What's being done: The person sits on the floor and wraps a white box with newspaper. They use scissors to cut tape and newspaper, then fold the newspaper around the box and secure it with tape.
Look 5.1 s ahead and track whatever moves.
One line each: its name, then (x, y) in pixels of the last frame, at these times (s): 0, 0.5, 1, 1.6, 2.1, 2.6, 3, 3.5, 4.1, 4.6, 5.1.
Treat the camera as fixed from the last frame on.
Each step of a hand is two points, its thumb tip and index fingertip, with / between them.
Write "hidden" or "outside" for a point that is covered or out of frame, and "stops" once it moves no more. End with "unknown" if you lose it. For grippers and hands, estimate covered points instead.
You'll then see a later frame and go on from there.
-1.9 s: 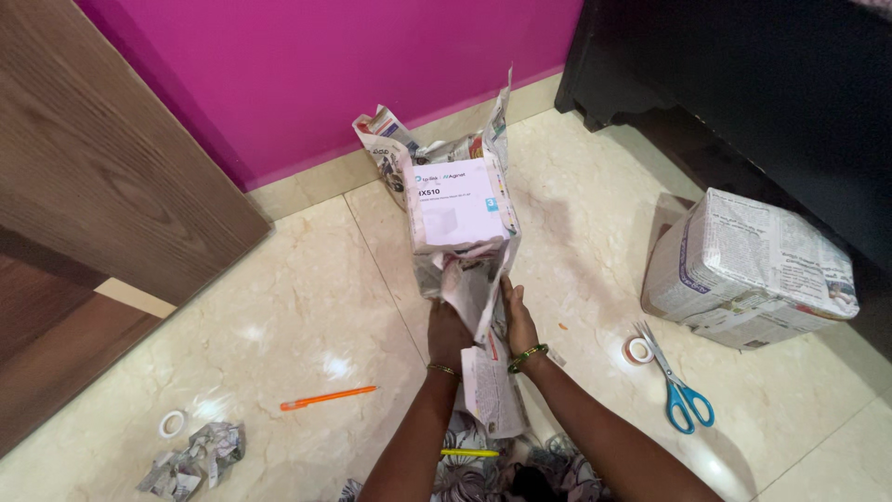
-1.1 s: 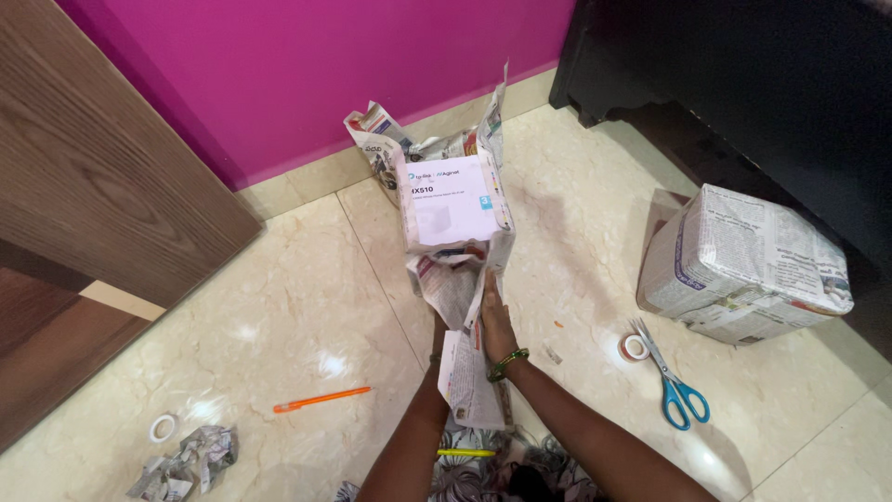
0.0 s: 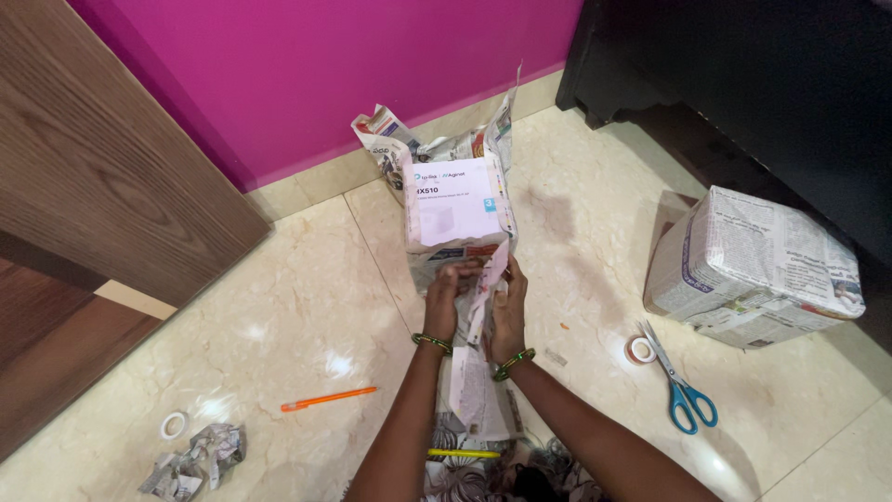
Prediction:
newspaper wrapping sheet: (475, 296) (487, 292) (490, 293) (469, 295) (472, 296) (480, 306) (477, 305) (482, 296) (502, 318) (474, 310) (473, 323)
left hand: (452, 269)/(472, 267) (483, 282)/(491, 257) (488, 275)/(492, 258) (444, 265)/(446, 264) (440, 275)/(439, 235) (431, 299)/(448, 283) (452, 305)/(450, 287) (491, 322)/(476, 329) (494, 342)/(445, 325) (484, 356)/(476, 353) (476, 397)/(466, 395)
right hand: (501, 292)/(511, 255) (507, 289)/(507, 255) (510, 284)/(496, 262) (507, 271)/(490, 246) (535, 251)/(529, 239) (501, 278)/(546, 227) (507, 316)/(533, 244) (517, 327)/(538, 264) (566, 314)/(579, 255) (495, 293)/(509, 282) (475, 345)/(480, 337)

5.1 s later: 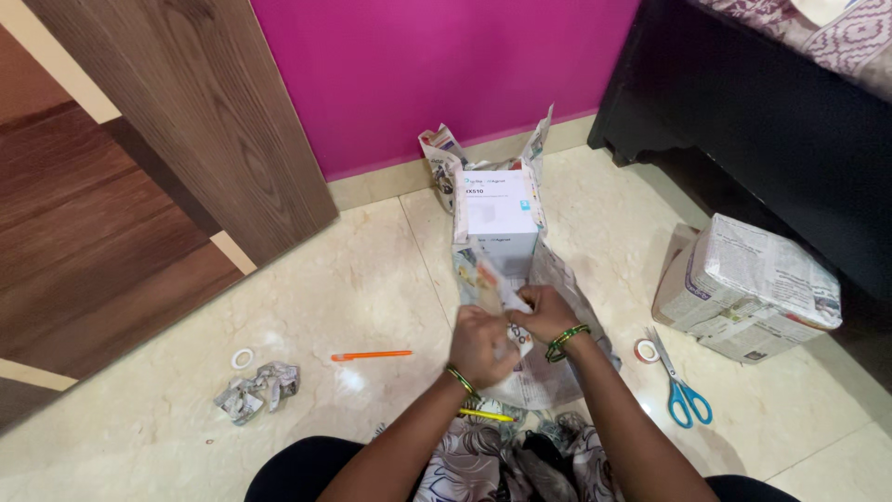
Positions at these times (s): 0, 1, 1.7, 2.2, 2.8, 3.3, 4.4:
newspaper wrapping sheet: (510, 293) (514, 300) (508, 300) (505, 301) (488, 314) (488, 314) (514, 317)
white product box: (499, 216) (499, 216) (499, 216) (501, 220) (495, 236) (496, 232) (502, 220)
left hand: (511, 347)/(502, 346) (446, 273)/(455, 260) (434, 252)/(446, 241) (445, 240)/(463, 231) (452, 255)/(460, 244) (475, 271)/(463, 244) (507, 293)/(499, 258)
right hand: (509, 316)/(513, 311) (464, 367)/(480, 352) (582, 220)/(576, 226) (580, 227)/(553, 234) (556, 249)/(541, 244) (547, 257)/(544, 239) (547, 264)/(541, 246)

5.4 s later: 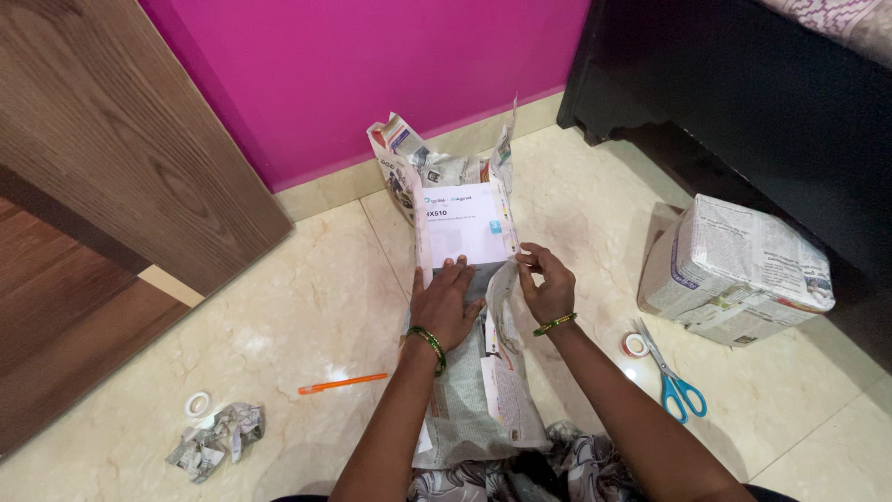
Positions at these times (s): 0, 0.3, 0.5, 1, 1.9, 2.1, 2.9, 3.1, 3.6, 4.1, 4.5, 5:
newspaper wrapping sheet: (488, 332) (488, 332) (487, 331) (486, 330) (481, 337) (482, 339) (488, 331) (486, 331) (484, 328) (480, 319) (451, 314) (449, 313)
left hand: (480, 303)/(470, 267) (476, 299)/(470, 268) (469, 290)/(467, 262) (472, 282)/(475, 255) (484, 274)/(512, 232) (490, 272)/(505, 244) (482, 260)/(489, 244) (481, 258)/(487, 245) (480, 256)/(486, 247) (495, 246)/(479, 235) (486, 298)/(479, 278) (502, 335)/(492, 298)
right hand: (522, 263)/(523, 247) (527, 262)/(526, 256) (531, 267)/(530, 266) (515, 271)/(517, 273) (485, 302)/(502, 297) (469, 304)/(482, 280) (504, 294)/(491, 275) (503, 295)/(487, 278) (515, 299)/(507, 286) (514, 291)/(508, 281) (531, 281)/(519, 280) (555, 281)/(527, 285)

